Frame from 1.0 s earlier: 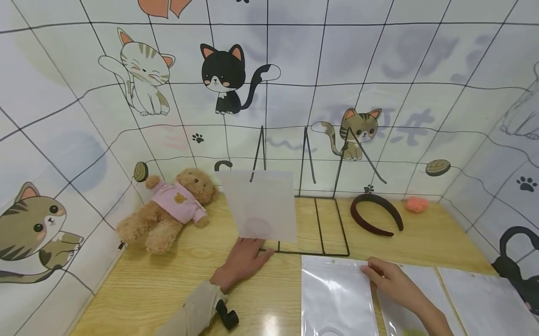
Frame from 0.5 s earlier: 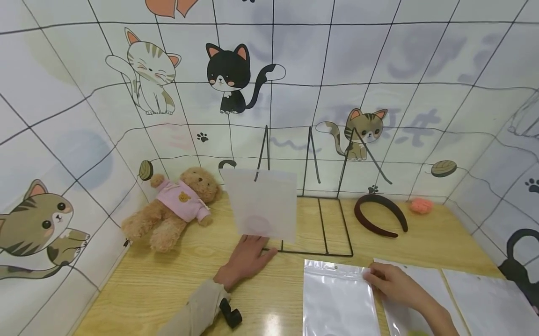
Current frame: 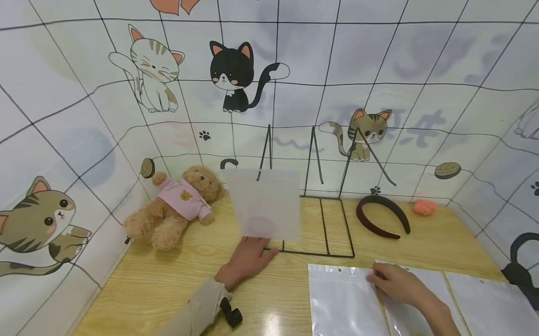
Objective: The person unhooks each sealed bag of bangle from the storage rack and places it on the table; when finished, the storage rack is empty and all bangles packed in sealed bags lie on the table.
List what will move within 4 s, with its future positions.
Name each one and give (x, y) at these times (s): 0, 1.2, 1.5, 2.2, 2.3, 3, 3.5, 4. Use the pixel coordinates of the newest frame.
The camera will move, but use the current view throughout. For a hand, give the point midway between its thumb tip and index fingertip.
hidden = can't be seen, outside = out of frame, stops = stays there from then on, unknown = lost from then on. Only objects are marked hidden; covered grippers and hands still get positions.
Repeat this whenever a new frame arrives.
right hand: (374, 282) (368, 269) (367, 262) (333, 228) (327, 221) (302, 196) (288, 191) (285, 186)

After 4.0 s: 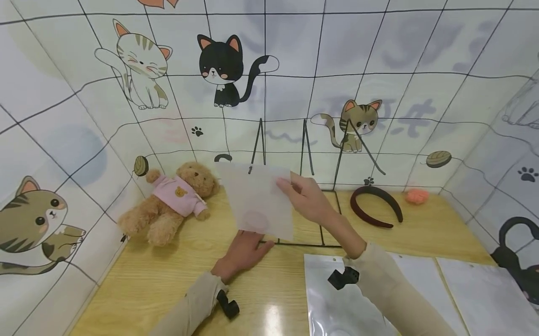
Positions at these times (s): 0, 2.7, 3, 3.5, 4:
sealed white bag with pink bangle: (259, 200) (274, 279) (271, 287) (266, 296) (266, 301)
right hand: (277, 180) (296, 240) (293, 254) (294, 274) (302, 288)

